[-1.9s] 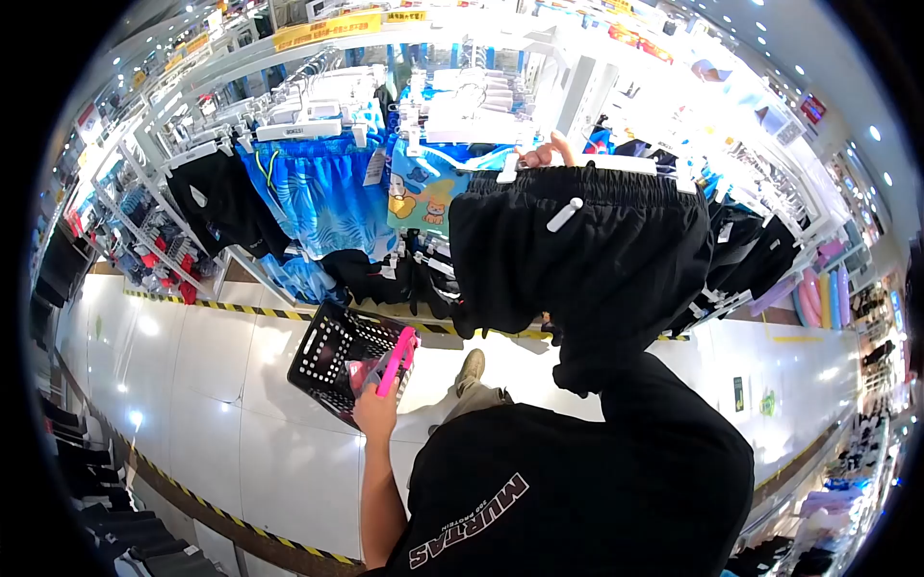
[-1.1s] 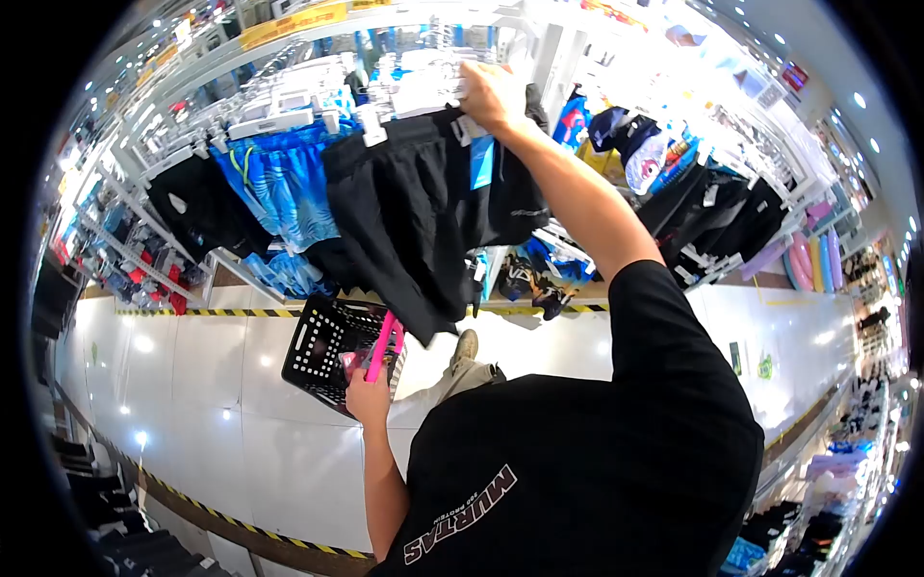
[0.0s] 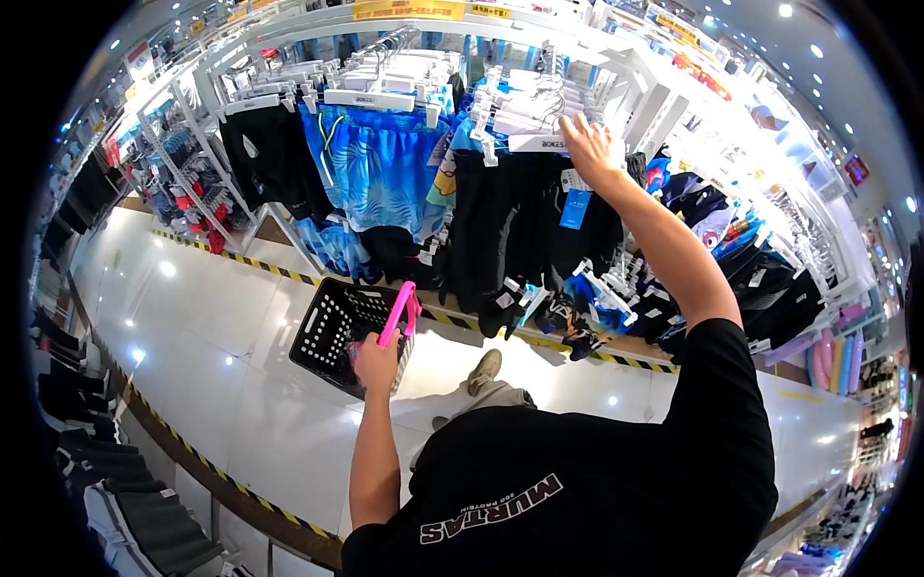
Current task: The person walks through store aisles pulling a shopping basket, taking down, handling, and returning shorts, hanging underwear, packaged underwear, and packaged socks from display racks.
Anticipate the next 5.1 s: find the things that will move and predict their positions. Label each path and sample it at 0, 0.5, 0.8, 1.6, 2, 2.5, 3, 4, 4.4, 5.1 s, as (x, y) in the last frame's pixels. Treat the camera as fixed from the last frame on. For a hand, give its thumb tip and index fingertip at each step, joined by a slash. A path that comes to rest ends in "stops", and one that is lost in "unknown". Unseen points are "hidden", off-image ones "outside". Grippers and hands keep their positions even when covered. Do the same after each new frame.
black shopping basket with pink handle: (351, 336) (354, 338) (356, 344) (332, 346) (314, 331) (261, 329) (220, 300) (177, 285) (171, 275) (176, 251)
black shorts with blue tag: (527, 224) (494, 217) stops
left hand: (397, 333)/(383, 346) (377, 316)/(367, 330) (375, 309)/(366, 324) (363, 326)/(349, 312) (357, 323)/(346, 313) (286, 317)/(279, 317) (236, 351)/(231, 359) (170, 346)/(169, 348) (152, 322)/(148, 329) (141, 295)/(138, 298)
right hand: (576, 140)/(566, 125) (561, 151)/(556, 130) (570, 155)/(564, 129) (325, 334)/(331, 333) (317, 320)/(327, 321) (256, 321)/(267, 321) (225, 316)/(240, 315) (170, 319)/(183, 323) (153, 306)/(164, 308) (144, 297)/(153, 298)

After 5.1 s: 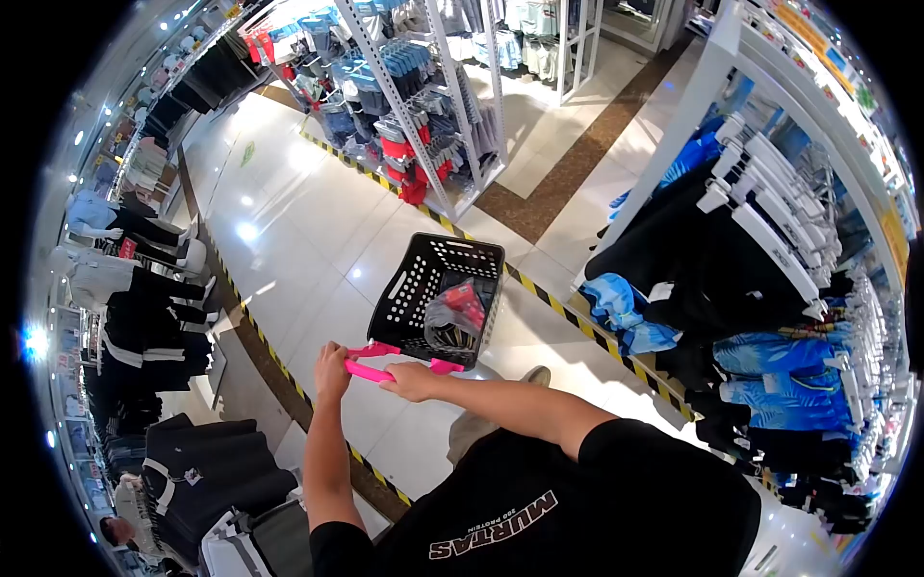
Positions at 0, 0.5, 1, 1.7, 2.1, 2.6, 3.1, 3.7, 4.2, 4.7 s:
black shopping basket with pink handle: (440, 300) (454, 254) (478, 220) (516, 233) (520, 235) (525, 237) (525, 251) (513, 253) (508, 265) (511, 258)
black swim trunks on white hanger: (707, 274) (707, 274) (707, 274) (707, 274) (707, 269) (726, 347) (726, 485) (704, 324) (703, 265) (699, 268)
left hand: (355, 357)/(347, 359) (369, 281)/(366, 279) (419, 243)/(414, 239) (467, 252)/(461, 246) (476, 245)/(468, 240) (483, 236)/(476, 231) (486, 244)/(478, 236) (480, 259)/(471, 252) (480, 276)/(472, 267) (480, 272)/(471, 264)
right hand: (379, 386)/(390, 378) (387, 318)/(399, 313) (441, 276)/(456, 271) (779, 282)/(809, 272) (789, 282)/(811, 274) (823, 397)/(826, 396) (806, 440)/(790, 443) (792, 337)/(811, 328) (785, 280)/(797, 263) (853, 389)/(864, 397)

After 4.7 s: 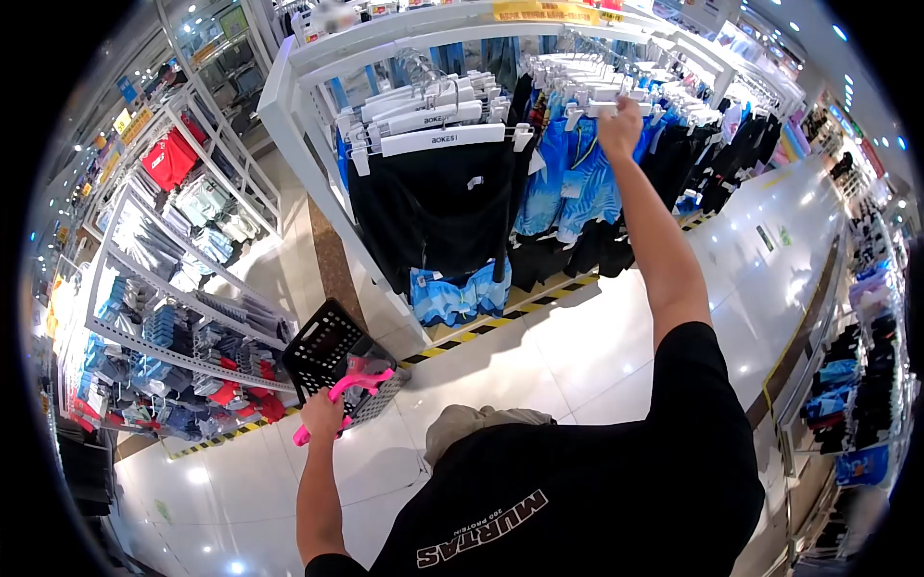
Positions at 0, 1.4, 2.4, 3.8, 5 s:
black shopping basket with pink handle: (341, 364) (351, 353) (328, 332) (290, 417) (308, 429)
blue patterned swim shorts: (577, 176) (673, 255) (603, 177) (564, 183) (564, 183)
left hand: (337, 395)/(329, 398) (319, 381)/(311, 383) (313, 377)/(303, 378) (342, 438)/(332, 433) (361, 397)/(359, 404)
right hand: (603, 106)/(617, 96) (722, 176)/(712, 165) (626, 106)/(627, 97) (352, 411)/(346, 402) (340, 374)/(340, 365)

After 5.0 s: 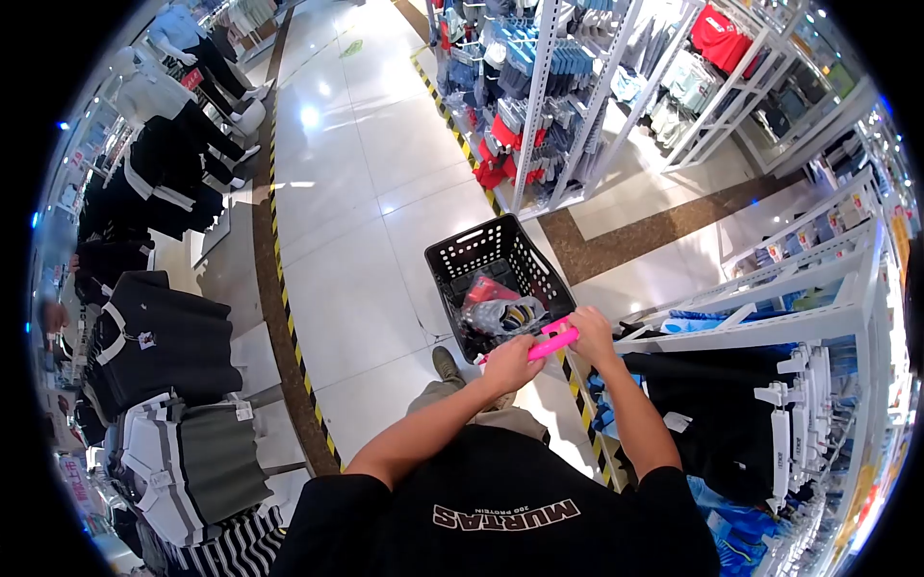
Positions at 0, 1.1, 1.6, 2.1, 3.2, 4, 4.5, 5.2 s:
black shopping basket with pink handle: (498, 286) (384, 166) (379, 122) (396, 77) (378, 48) stops
dark gray underwear with blue card: hidden hidden (515, 72) (515, 72) (515, 72) (492, 49) (469, 45) (492, 56)
left hand: (542, 359)/(533, 350) (412, 198)/(413, 195) (399, 147)/(399, 146) (388, 111)/(381, 110) (371, 58)/(365, 61) stops
right hand: (565, 327)/(575, 329) (437, 180)/(442, 179) (420, 133)/(426, 131) (406, 92)/(409, 89) (502, 45)/(517, 42) (491, 38)/(501, 42) (493, 35)/(487, 32) (517, 54)/(520, 59)

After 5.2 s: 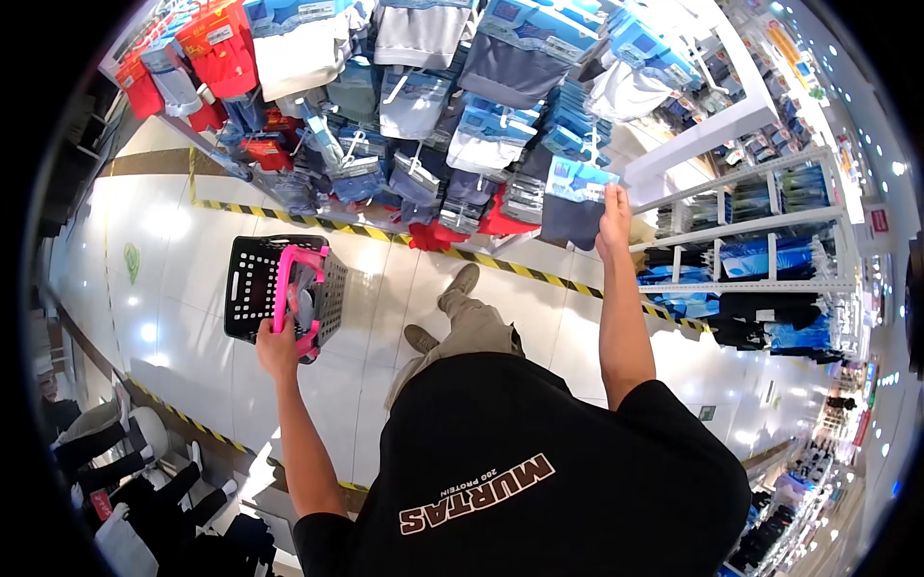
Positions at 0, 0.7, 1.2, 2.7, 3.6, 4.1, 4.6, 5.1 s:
black shopping basket with pink handle: (284, 291) (271, 298) (267, 303) (254, 304) (229, 321) (205, 300) (188, 260) (163, 258)
dark gray underwear with blue card: (577, 202) (563, 163) (563, 163) (563, 163) (563, 163) (563, 163) hidden hidden
white underwear with blue card: (487, 141) (487, 141) (490, 168) (494, 154) (485, 146) (485, 146) (485, 146) hidden
left hand: (287, 314)/(280, 328) (287, 315)/(282, 329) (290, 318)/(284, 329) (283, 318)/(276, 323) (266, 316)/(259, 323) (239, 308)/(234, 319) (211, 302)/(206, 313) (175, 300)/(171, 310)
right hand: (612, 185)/(603, 181) (518, 146)/(543, 136) (513, 161)/(514, 155) (522, 140)/(518, 145) (476, 229)/(478, 228) (389, 223)/(391, 224) (336, 212)/(337, 211) (355, 243)/(361, 239)

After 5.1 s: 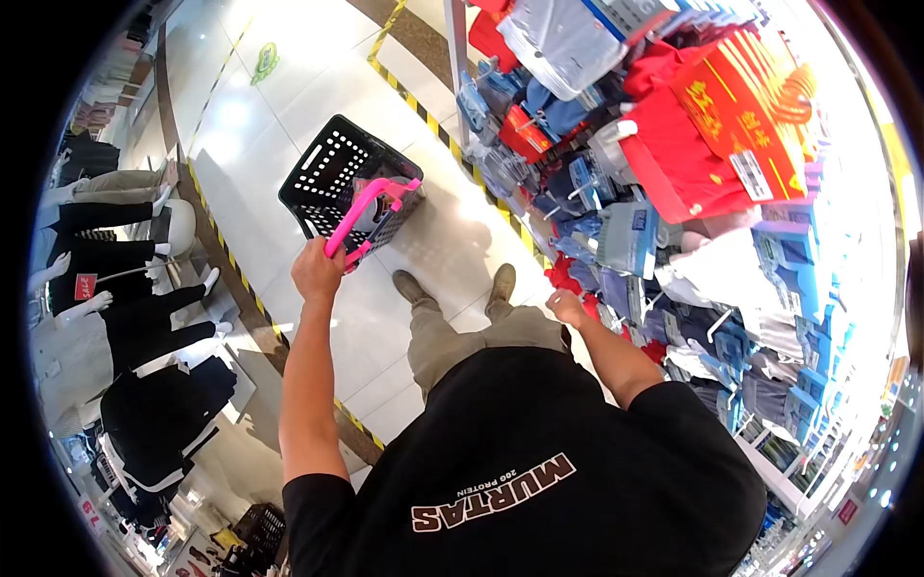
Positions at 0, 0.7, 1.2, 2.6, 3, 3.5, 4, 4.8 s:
black shopping basket with pink handle: (351, 185) (301, 142) (309, 118) (325, 78) (336, 78) stops
small blue packaged garment: hidden hidden hidden (468, 97) (409, 100) (353, 94) (348, 97) (458, 111)
left hand: (338, 244)/(326, 251) (260, 196)/(249, 200) (238, 161)/(227, 168) (249, 87)/(244, 96) (324, 75)/(327, 71) (347, 92)/(356, 98) (333, 84)/(336, 92) (279, 83)/(282, 82)
right hand: (545, 303)/(551, 301) (400, 276)/(409, 273) (422, 258)/(429, 260) (469, 109)/(475, 119) (423, 103)/(425, 103) (376, 75)/(374, 84) (363, 77)/(334, 94) (472, 103)/(478, 105)

